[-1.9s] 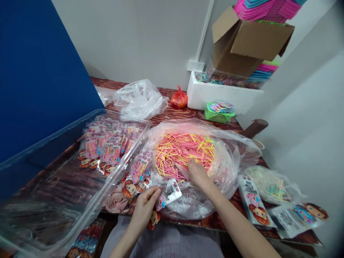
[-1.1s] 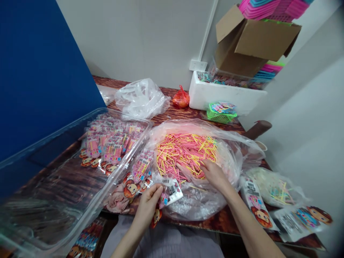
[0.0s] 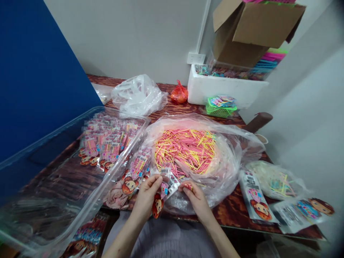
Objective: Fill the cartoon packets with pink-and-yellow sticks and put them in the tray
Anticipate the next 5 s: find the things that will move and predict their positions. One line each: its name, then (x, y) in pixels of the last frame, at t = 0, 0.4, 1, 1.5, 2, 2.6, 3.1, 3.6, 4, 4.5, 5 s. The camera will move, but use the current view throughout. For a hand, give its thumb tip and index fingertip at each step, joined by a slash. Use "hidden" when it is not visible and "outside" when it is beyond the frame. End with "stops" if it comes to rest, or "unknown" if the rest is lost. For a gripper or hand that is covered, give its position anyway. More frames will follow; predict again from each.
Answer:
cartoon girl packet: (161, 195) (180, 202) (161, 195) (159, 195) (157, 194) (154, 196) (158, 205) (153, 197) (137, 175) hidden hidden
small bunch of pink and yellow sticks: (188, 186) (187, 188) (185, 190) (185, 189) (184, 189) (181, 185) (175, 167) (156, 186) hidden hidden hidden
stack of filled cartoon packets: (137, 170) (137, 170) (137, 170) (137, 170) (137, 170) (137, 170) (137, 170) (137, 170) (137, 170) (136, 171) (127, 183)
left hand: (163, 178)/(165, 182) (185, 186)/(184, 195) (163, 181)/(165, 184) (161, 180)/(163, 183) (159, 180)/(160, 183) (155, 182)/(157, 186) (161, 186)/(164, 195) (153, 186)/(158, 180) (134, 173)/(136, 170) (144, 175)/(132, 157) (139, 187)/(135, 177)
right hand: (184, 187)/(181, 189) (185, 190)/(180, 187) (182, 188)/(176, 192) (181, 188)/(175, 192) (180, 188)/(174, 192) (177, 185)/(174, 188) (175, 160)/(173, 161) (163, 173)/(160, 174) (147, 151)/(145, 151) (141, 156)/(141, 159) (136, 172)/(126, 174)

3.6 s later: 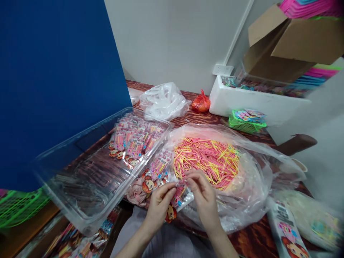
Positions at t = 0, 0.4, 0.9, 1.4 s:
cartoon girl packet: (176, 200) (159, 175) hidden hidden
stack of filled cartoon packets: (156, 171) (156, 171) (159, 171) (155, 181)
left hand: (175, 189)/(179, 185) (157, 173)/(159, 170) (164, 176)/(155, 157) (163, 187)/(159, 176)
right hand: (189, 179)/(185, 179) (171, 154)/(168, 154) (165, 158)/(165, 161) (169, 172)/(159, 172)

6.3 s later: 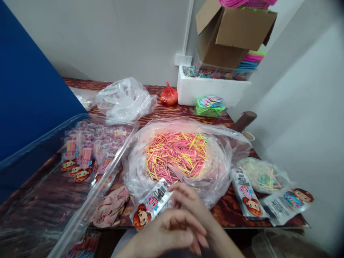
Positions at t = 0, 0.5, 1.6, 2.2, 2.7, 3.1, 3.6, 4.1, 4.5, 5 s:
cartoon girl packet: (152, 204) (152, 204) (152, 204) (152, 204) (152, 204) (152, 204) (152, 204) (149, 201) (148, 207) (143, 207)
small bunch of pink and yellow sticks: hidden hidden hidden hidden (205, 159) (182, 185) (183, 195) (183, 196) (183, 196) (196, 175)
left hand: (196, 234)/(206, 229) (182, 205)/(188, 201) (167, 197)/(172, 189) (167, 196)/(172, 189) (167, 196)/(172, 189) (165, 196)/(173, 187) (182, 208)/(182, 185) (151, 192)/(147, 188) (149, 192)/(150, 196) (143, 190)/(147, 192)

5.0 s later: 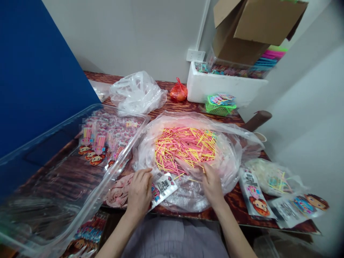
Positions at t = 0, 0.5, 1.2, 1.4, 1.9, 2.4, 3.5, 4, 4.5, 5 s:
cartoon girl packet: (155, 190) (161, 189) (161, 190) (155, 191) (150, 186) (151, 185) (155, 181) (159, 185) (165, 196) (165, 196)
small bunch of pink and yellow sticks: (203, 170) (207, 182) (188, 187) (188, 187) (188, 188) (187, 188) (202, 156) (194, 160) (190, 156) (186, 170)
left hand: (152, 179)/(155, 180) (161, 175)/(160, 182) (162, 180)/(161, 182) (156, 177)/(156, 180) (149, 175)/(151, 173) (152, 175)/(153, 174) (156, 172)/(158, 169) (160, 175)/(162, 174) (170, 184)/(170, 192) (171, 185)/(175, 190)
right hand: (202, 174)/(196, 171) (203, 181)/(196, 178) (181, 184)/(175, 183) (181, 184)/(175, 184) (181, 186)/(175, 186) (181, 186)/(175, 187) (200, 157)/(200, 162) (197, 160)/(193, 161) (186, 154)/(185, 154) (185, 164)/(180, 170)

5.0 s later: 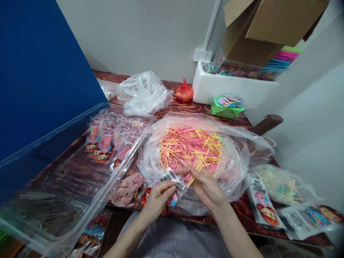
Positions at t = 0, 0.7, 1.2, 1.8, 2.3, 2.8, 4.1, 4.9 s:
cartoon girl packet: (171, 198) (169, 199) (170, 195) (149, 164) (151, 159) (151, 158) (148, 162) (148, 162)
small bunch of pink and yellow sticks: (193, 173) (189, 176) (175, 188) hidden hidden hidden hidden hidden
left hand: (177, 187)/(180, 192) (174, 187)/(177, 187) (171, 185)/(175, 181) (152, 151)/(153, 153) (151, 152)/(146, 145) (150, 160)/(149, 154) (192, 196)/(196, 176) (163, 181)/(164, 184)
right hand: (193, 167)/(188, 173) (190, 172)/(187, 175) (183, 180)/(179, 175) (211, 172)/(208, 174) (205, 171)/(209, 168) (208, 167)/(209, 166) (188, 186)/(182, 181) (188, 189)/(184, 193)

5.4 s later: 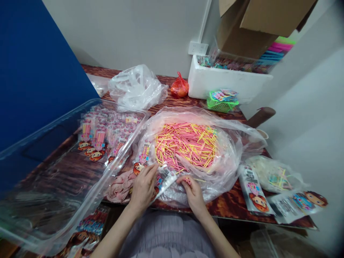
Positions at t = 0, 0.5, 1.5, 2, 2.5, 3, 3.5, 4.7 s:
cartoon girl packet: (157, 183) (150, 182) (150, 183) (150, 184) (152, 185) (151, 187) (152, 188) (161, 195)
small bunch of pink and yellow sticks: (187, 181) (187, 181) (187, 181) (187, 180) (186, 180) (187, 181) (186, 182) (183, 160)
left hand: (156, 174)/(161, 166) (150, 168)/(149, 176) (150, 171)/(152, 169) (150, 173)/(152, 170) (152, 175)/(154, 173) (152, 177)/(154, 174) (153, 178)/(155, 176) (165, 181)/(169, 182)
right hand: (183, 180)/(178, 183) (183, 180)/(179, 183) (183, 180)/(179, 183) (183, 180)/(179, 182) (183, 179)/(179, 183) (183, 180)/(179, 182) (182, 180)/(179, 182) (185, 154)/(182, 154)

